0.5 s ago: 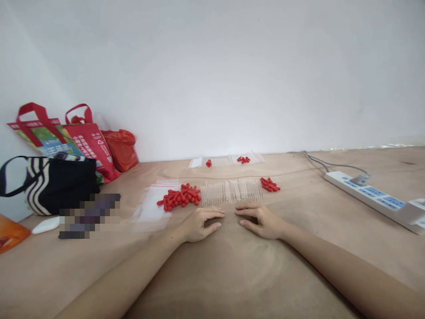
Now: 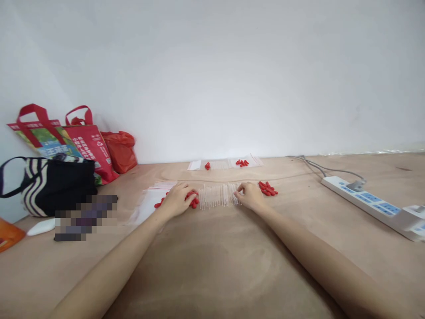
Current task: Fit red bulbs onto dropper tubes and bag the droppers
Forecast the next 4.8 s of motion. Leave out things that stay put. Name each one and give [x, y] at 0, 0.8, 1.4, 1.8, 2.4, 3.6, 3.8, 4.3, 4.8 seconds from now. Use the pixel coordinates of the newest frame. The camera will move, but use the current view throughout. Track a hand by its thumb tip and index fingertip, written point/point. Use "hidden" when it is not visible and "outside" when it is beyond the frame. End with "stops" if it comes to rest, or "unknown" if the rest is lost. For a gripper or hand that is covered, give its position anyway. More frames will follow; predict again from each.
red rubber bulb: hidden [207, 191] [224, 213] [222, 212] [222, 210] [223, 214] [224, 214] [224, 215] [221, 212]
clear glass dropper tube: hidden hidden [241, 193] [238, 204] [234, 210] stops
left hand: [198, 195]/[199, 199] [208, 193]/[208, 184] [223, 216]/[222, 217] [226, 216]/[228, 211] [226, 213]/[228, 211] [227, 216]/[227, 218] [228, 216]/[227, 219] [228, 216]/[228, 218] [225, 212]/[225, 214]
right hand: [237, 192]/[239, 193] [234, 191]/[238, 191] [241, 187]/[239, 189] [248, 207]/[238, 203] [240, 213]/[236, 212] [238, 215]/[236, 218] [238, 215]/[237, 219] [236, 214]/[235, 218] [240, 211]/[239, 215]

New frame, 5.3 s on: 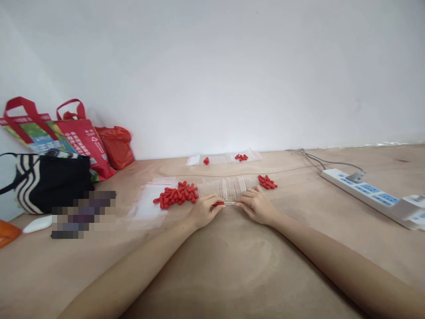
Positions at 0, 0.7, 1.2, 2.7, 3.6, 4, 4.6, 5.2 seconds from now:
red rubber bulb: [220, 203] [258, 176] [254, 177] stops
clear glass dropper tube: [231, 203] [264, 186] stops
red rubber bulb: hidden hidden [273, 181] [239, 193] [235, 201] [235, 204] stops
clear glass dropper tube: hidden hidden hidden [216, 199] [222, 203] [223, 205] stops
left hand: [225, 206]/[225, 207] [213, 199]/[213, 194] [215, 195]/[211, 193] [215, 201]/[217, 199] [220, 206]/[225, 205] [219, 205]/[225, 205] [220, 206]/[225, 207] [222, 207]/[226, 209]
right hand: [237, 206]/[237, 208] [262, 185]/[260, 183] [269, 181]/[271, 181] [240, 196]/[235, 193] [234, 205]/[229, 203] [235, 206]/[230, 207] [234, 208]/[230, 209] [232, 210]/[229, 210]

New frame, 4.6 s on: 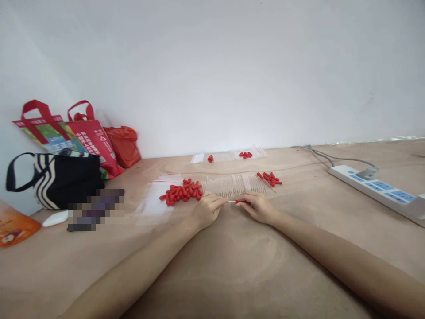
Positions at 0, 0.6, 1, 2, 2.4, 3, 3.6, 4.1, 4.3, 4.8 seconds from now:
red rubber bulb: [240, 202] [239, 202] [241, 199] [249, 169] [263, 174] stops
clear glass dropper tube: [228, 203] [230, 203] [230, 200] [243, 181] [268, 184] stops
red rubber bulb: hidden hidden hidden hidden hidden hidden hidden [275, 181] [278, 179] [248, 192]
left hand: [224, 203]/[230, 204] [226, 203]/[231, 205] [228, 203]/[229, 201] [227, 200]/[227, 198] [213, 192]/[213, 194] [213, 194]/[214, 196] [205, 193]/[205, 192] [201, 194]/[199, 189] [202, 193]/[198, 191] [207, 189]/[201, 191]
right hand: [239, 204]/[235, 205] [236, 206]/[233, 206] [239, 201]/[235, 201] [243, 178]/[241, 176] [265, 178]/[267, 180] [262, 179]/[264, 181] [272, 177]/[273, 178] [271, 183]/[273, 184] [273, 179]/[275, 181] [250, 195]/[251, 194]

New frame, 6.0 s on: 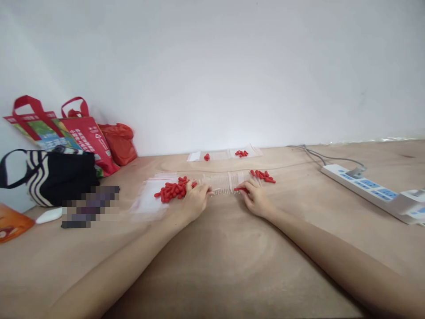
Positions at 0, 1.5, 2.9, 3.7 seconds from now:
red rubber bulb: [240, 189] [230, 203] [239, 178] [263, 173]
clear glass dropper tube: [214, 191] [221, 203] [227, 192] [264, 185]
left hand: [211, 191]/[211, 194] [216, 204]/[224, 204] [220, 203]/[222, 200] [204, 193]/[203, 191]
right hand: [243, 192]/[237, 191] [230, 205]/[227, 206] [232, 183]/[232, 178] [266, 173]/[270, 175]

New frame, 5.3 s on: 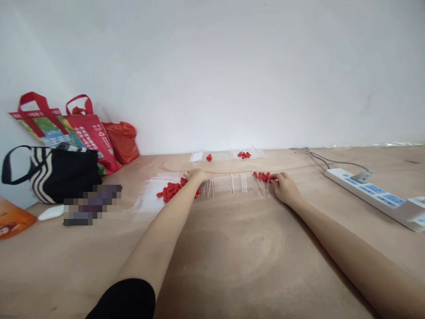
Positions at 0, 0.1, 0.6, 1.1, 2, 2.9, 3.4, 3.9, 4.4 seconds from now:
red rubber bulb: [274, 179] [274, 178] [264, 181] [236, 196] [237, 201] [234, 205] [233, 202] [252, 168] [268, 174]
clear glass dropper tube: hidden hidden [214, 186] [222, 198] [226, 202] [226, 205] [225, 202] [246, 189] [267, 186]
left hand: [212, 174]/[206, 170] [211, 173]/[206, 170] [213, 178]/[216, 184] [215, 200]/[222, 199] [214, 204]/[226, 201] [214, 209]/[225, 207] [216, 206]/[226, 203] [223, 205]/[223, 194] [223, 205]/[224, 198]
right hand: [273, 181]/[269, 178] [274, 181]/[270, 176] [259, 182]/[262, 180] [239, 201]/[231, 196] [235, 204]/[230, 204] [231, 209]/[229, 208] [231, 205]/[228, 201] [250, 174]/[247, 168] [263, 173]/[267, 170]

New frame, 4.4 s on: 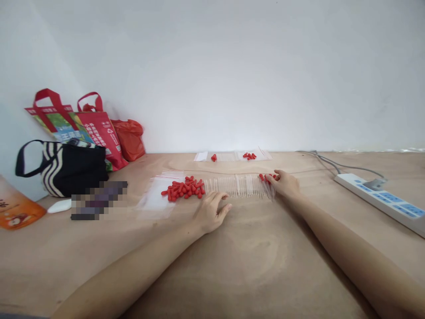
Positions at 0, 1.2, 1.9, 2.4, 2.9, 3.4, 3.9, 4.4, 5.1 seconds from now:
red rubber bulb: hidden [285, 174] [253, 192] [239, 196] [237, 197] [238, 202] [238, 202] [238, 204] [237, 200]
clear glass dropper tube: hidden hidden [217, 181] [224, 194] [227, 198] [229, 201] stops
left hand: [229, 206]/[229, 199] [216, 183]/[211, 183] [217, 177]/[215, 179] [221, 196]/[223, 198] [225, 199]/[226, 200] [225, 201]/[229, 202] [219, 201]/[229, 203] [223, 203]/[229, 205] [228, 201]/[230, 202]
right hand: [269, 175]/[273, 173] [286, 178]/[282, 174] [252, 194]/[250, 192] [240, 198]/[234, 196] [237, 201]/[232, 199] [237, 203]/[232, 203] [237, 205]/[233, 206] [236, 208]/[232, 206] [236, 203]/[233, 202]

